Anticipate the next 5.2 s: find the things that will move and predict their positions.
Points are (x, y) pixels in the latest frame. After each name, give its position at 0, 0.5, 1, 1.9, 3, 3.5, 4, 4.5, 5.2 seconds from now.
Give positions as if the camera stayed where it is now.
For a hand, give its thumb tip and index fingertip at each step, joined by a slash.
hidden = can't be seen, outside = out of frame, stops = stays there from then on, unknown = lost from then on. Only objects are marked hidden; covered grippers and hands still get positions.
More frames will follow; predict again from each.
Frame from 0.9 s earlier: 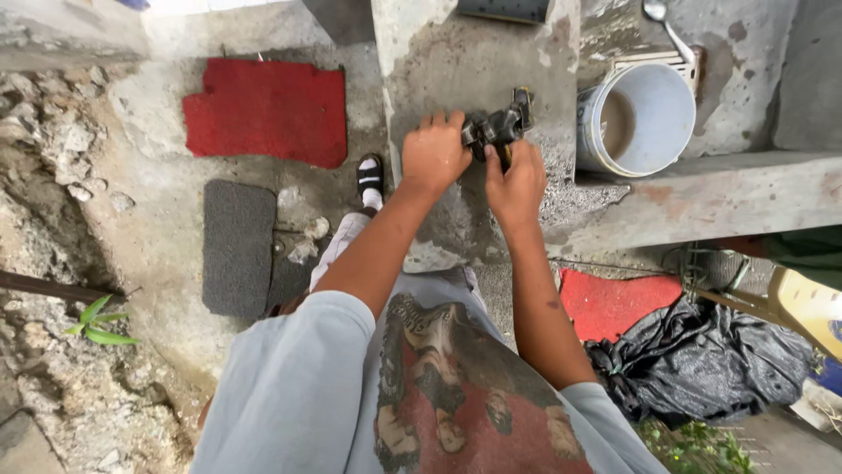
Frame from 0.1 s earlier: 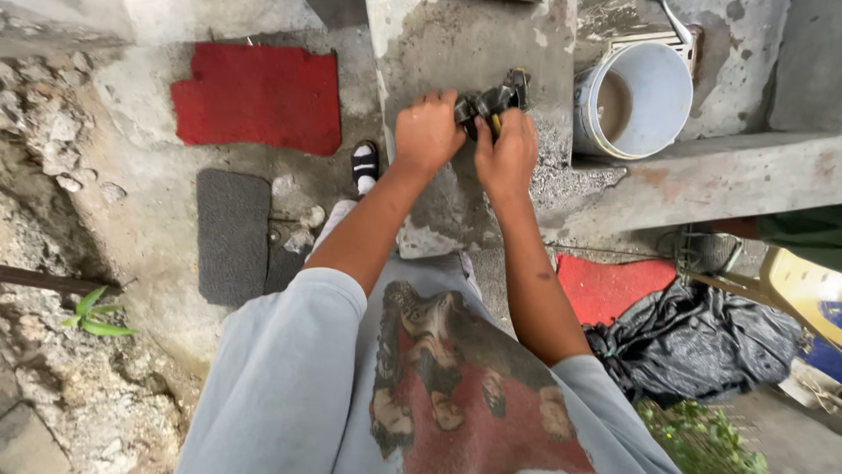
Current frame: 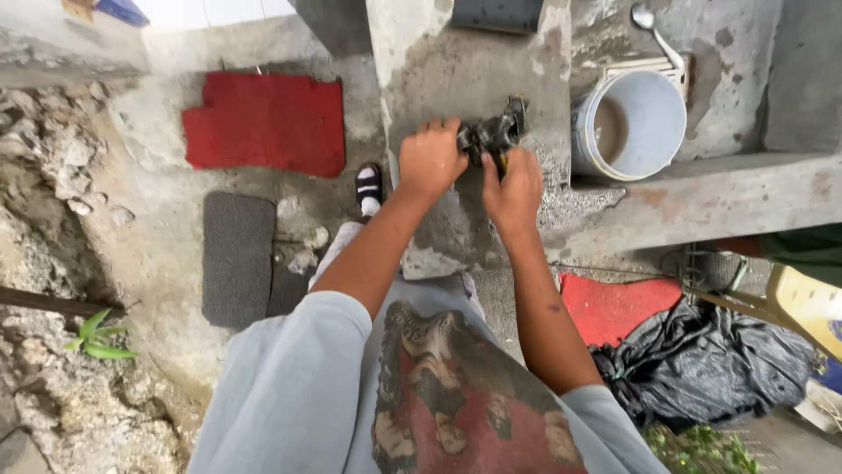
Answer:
yellow and black scrub sponge: (499, 161) (492, 151) (494, 151) (497, 149) (502, 167) (497, 155) (497, 151) (497, 160) (484, 147)

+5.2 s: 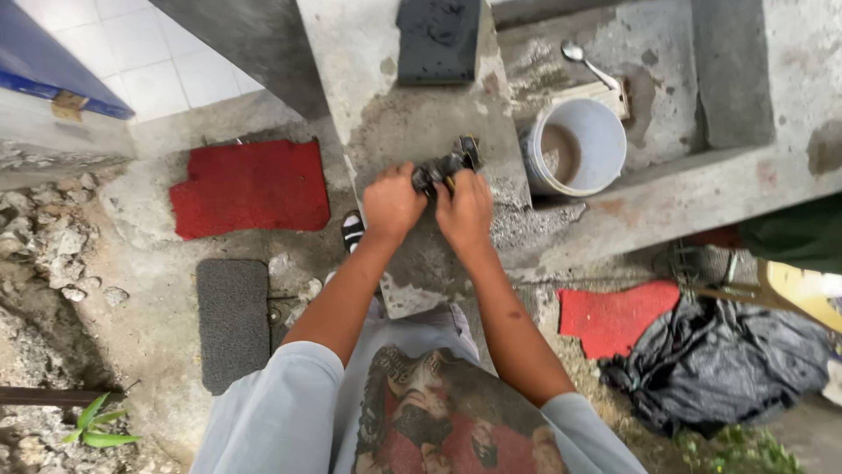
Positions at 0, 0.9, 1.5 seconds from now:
yellow and black scrub sponge: (449, 186) (487, 242) (491, 313)
right hand: (441, 186)/(457, 190) (476, 237)/(493, 246) (486, 297)/(496, 313)

